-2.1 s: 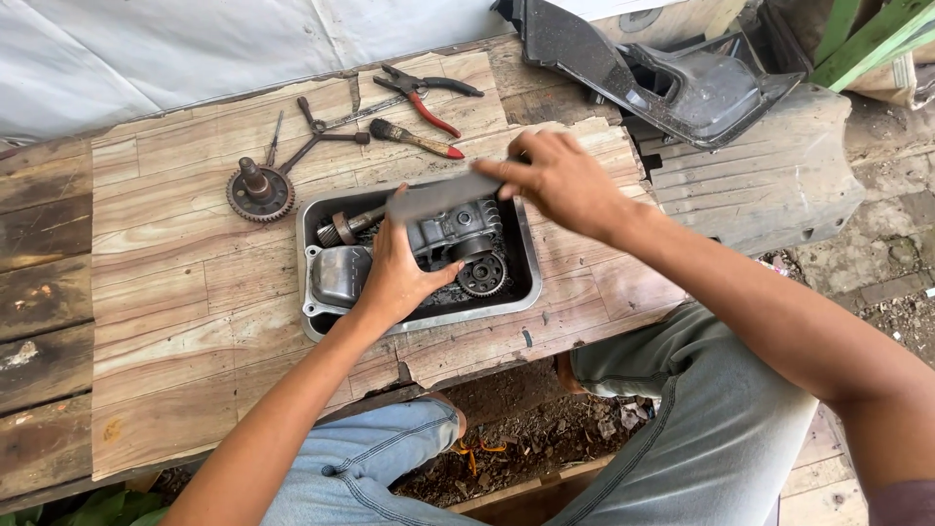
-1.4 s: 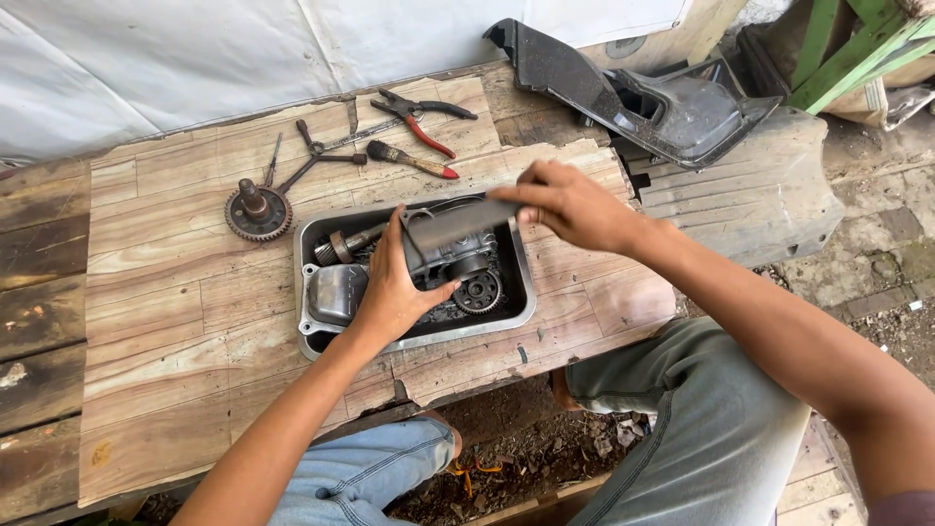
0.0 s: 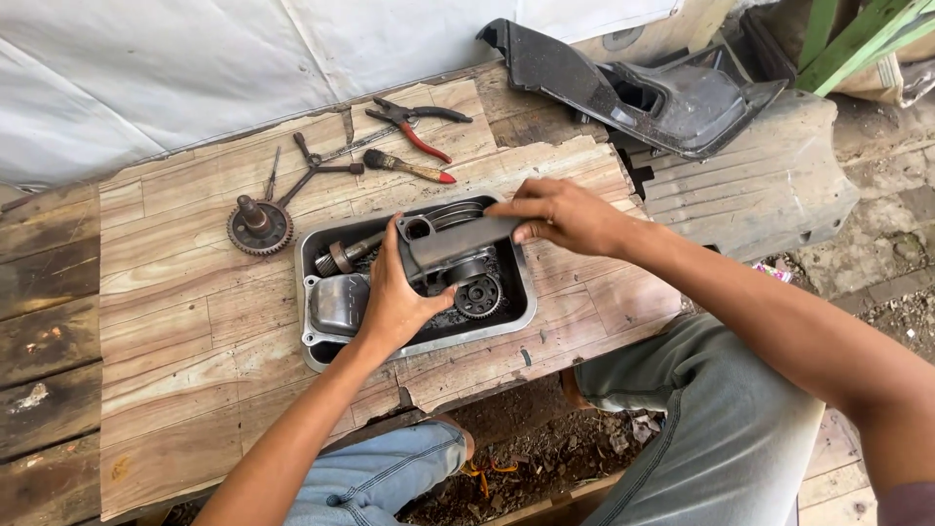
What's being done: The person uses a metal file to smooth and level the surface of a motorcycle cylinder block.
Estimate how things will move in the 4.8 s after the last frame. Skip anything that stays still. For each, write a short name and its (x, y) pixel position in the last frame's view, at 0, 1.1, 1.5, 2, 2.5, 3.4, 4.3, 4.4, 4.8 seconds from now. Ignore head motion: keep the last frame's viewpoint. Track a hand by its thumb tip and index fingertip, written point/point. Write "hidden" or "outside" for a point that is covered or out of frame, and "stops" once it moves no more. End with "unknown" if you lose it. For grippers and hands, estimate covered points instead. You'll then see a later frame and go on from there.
flat grey metal file: (495, 225) (495, 238) (504, 211) (469, 252) (475, 238) (514, 214) (502, 216) (480, 237) (486, 234)
right hand: (514, 244)/(483, 213) (506, 237)/(466, 232) (539, 197)/(487, 202) (496, 270)/(462, 236) (492, 250)/(462, 226) (526, 233)/(499, 203) (524, 219)/(483, 207) (510, 240)/(467, 225) (509, 246)/(471, 224)

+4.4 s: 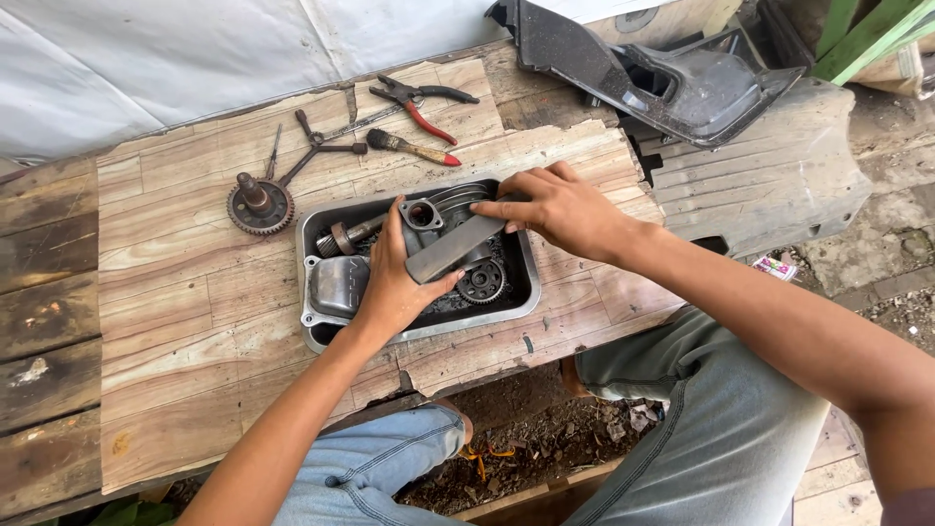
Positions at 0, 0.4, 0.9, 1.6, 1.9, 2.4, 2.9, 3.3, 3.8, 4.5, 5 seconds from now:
flat grey metal file: (488, 222) (494, 220) (515, 202) (510, 204) (484, 226) (489, 217) (506, 198) (504, 214) (498, 220) stops
right hand: (518, 227)/(475, 210) (517, 232)/(479, 208) (526, 221)/(498, 188) (529, 217)/(500, 190) (528, 201)/(461, 211) (529, 210)/(477, 201) (527, 197)/(486, 186) (521, 229)/(489, 207) stops

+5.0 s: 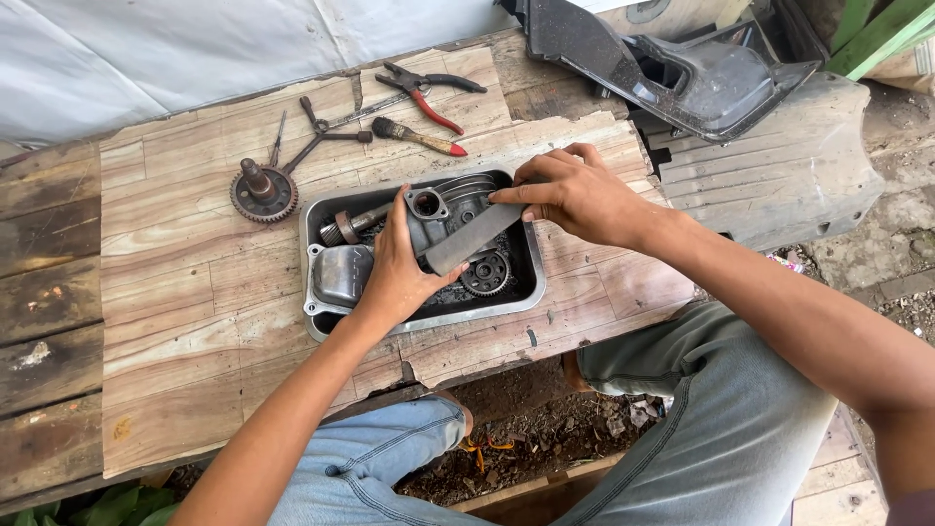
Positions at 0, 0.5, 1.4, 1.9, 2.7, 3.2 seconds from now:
flat grey metal file: (503, 213) (514, 206) (498, 204) (504, 246) (517, 231) (519, 276)
left hand: (468, 274)/(402, 185) (468, 274)/(402, 185) (456, 254)/(397, 187) stops
right hand: (533, 220)/(494, 201) (533, 217)/(499, 194) (500, 233)/(503, 165) (503, 271)/(503, 223) (517, 260)/(519, 214) (517, 300)/(527, 279)

